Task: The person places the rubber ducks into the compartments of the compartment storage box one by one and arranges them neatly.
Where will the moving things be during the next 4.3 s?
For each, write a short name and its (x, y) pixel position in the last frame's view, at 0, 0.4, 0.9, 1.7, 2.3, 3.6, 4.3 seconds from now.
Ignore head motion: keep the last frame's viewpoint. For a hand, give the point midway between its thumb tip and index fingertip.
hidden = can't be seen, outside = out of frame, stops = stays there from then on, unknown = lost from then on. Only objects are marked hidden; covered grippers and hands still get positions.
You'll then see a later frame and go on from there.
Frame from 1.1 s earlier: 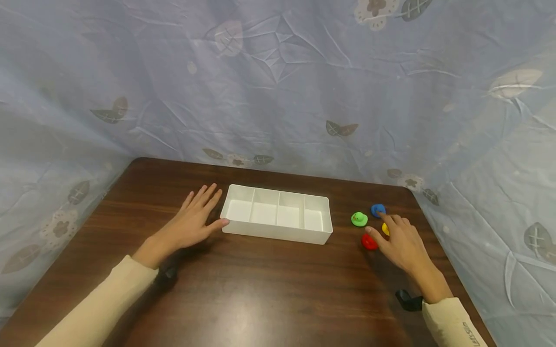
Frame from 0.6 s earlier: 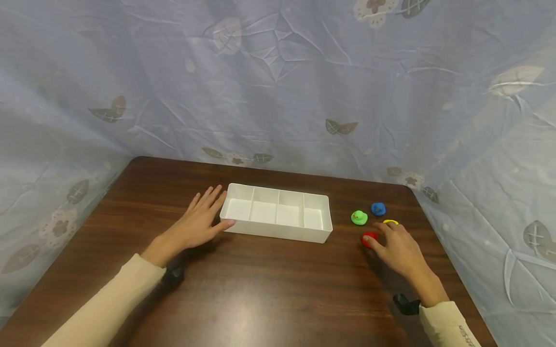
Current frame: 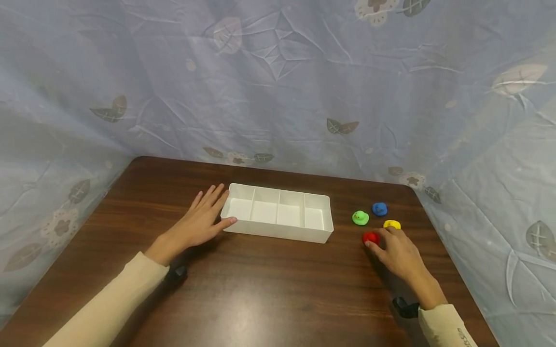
red rubber duck: (371, 238) (370, 237) (370, 237) (367, 215) (341, 201) (270, 192) (245, 198)
right hand: (368, 237) (366, 236) (366, 236) (363, 215) (338, 201) (266, 192) (242, 198)

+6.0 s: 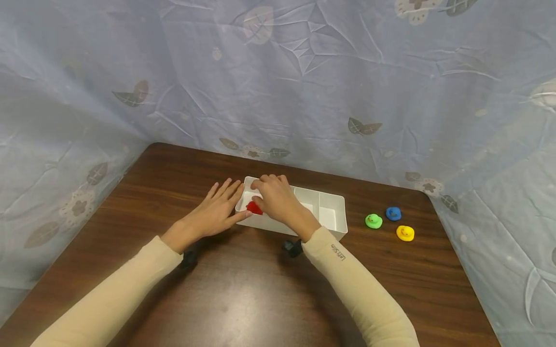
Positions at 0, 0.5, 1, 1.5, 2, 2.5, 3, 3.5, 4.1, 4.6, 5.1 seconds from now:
right hand: (251, 193) (250, 204) (251, 204) (253, 204) (251, 203) (251, 203) (255, 189) (286, 188) (336, 187) (368, 196) (378, 205)

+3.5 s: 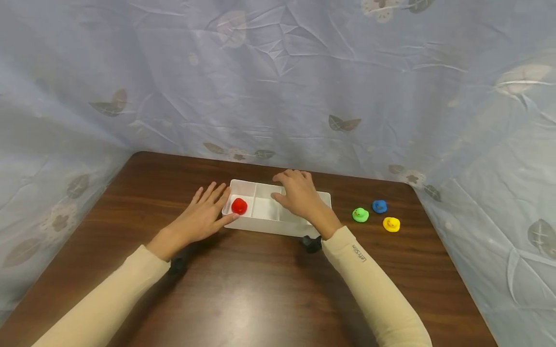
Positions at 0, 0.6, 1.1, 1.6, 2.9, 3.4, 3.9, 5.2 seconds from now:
green rubber duck: (361, 215) (361, 215) (361, 215) (361, 215) (360, 213) (361, 212) (364, 203) (322, 187)
right hand: (271, 188) (321, 185) (352, 191) (363, 200) (359, 209) (359, 210) (361, 201) (318, 187)

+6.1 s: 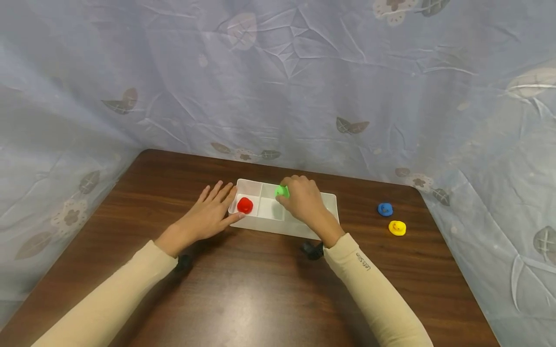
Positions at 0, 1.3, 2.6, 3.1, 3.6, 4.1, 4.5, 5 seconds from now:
green rubber duck: (281, 192) (268, 203) (269, 207) (267, 207) (268, 209) stops
right hand: (278, 194) (265, 204) (272, 201) (272, 202) (272, 207) (267, 204) (270, 201) (277, 197)

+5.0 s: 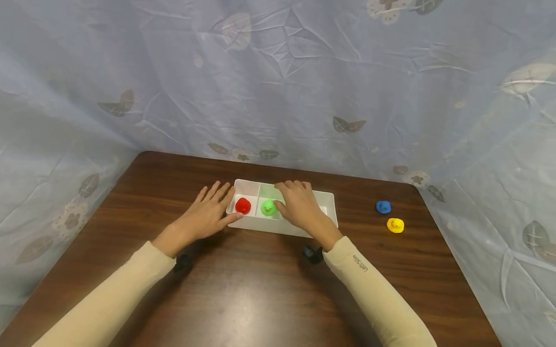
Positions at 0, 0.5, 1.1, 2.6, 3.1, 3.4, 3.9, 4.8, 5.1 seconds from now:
right hand: (274, 194) (289, 197) (308, 203) (353, 209) (369, 214) (385, 214) (398, 221) (395, 225) (394, 225)

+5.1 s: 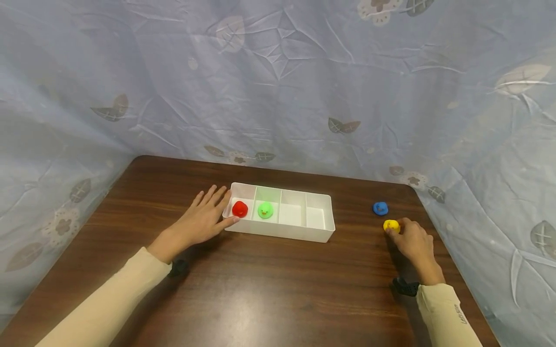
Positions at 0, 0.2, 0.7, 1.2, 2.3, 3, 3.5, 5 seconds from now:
yellow rubber duck: (392, 227) (391, 226) (394, 223) (390, 216) (356, 193) (334, 187) (320, 187) (290, 200)
right hand: (391, 226) (390, 224) (393, 222) (389, 213) (355, 192) (333, 188) (319, 189) (288, 201)

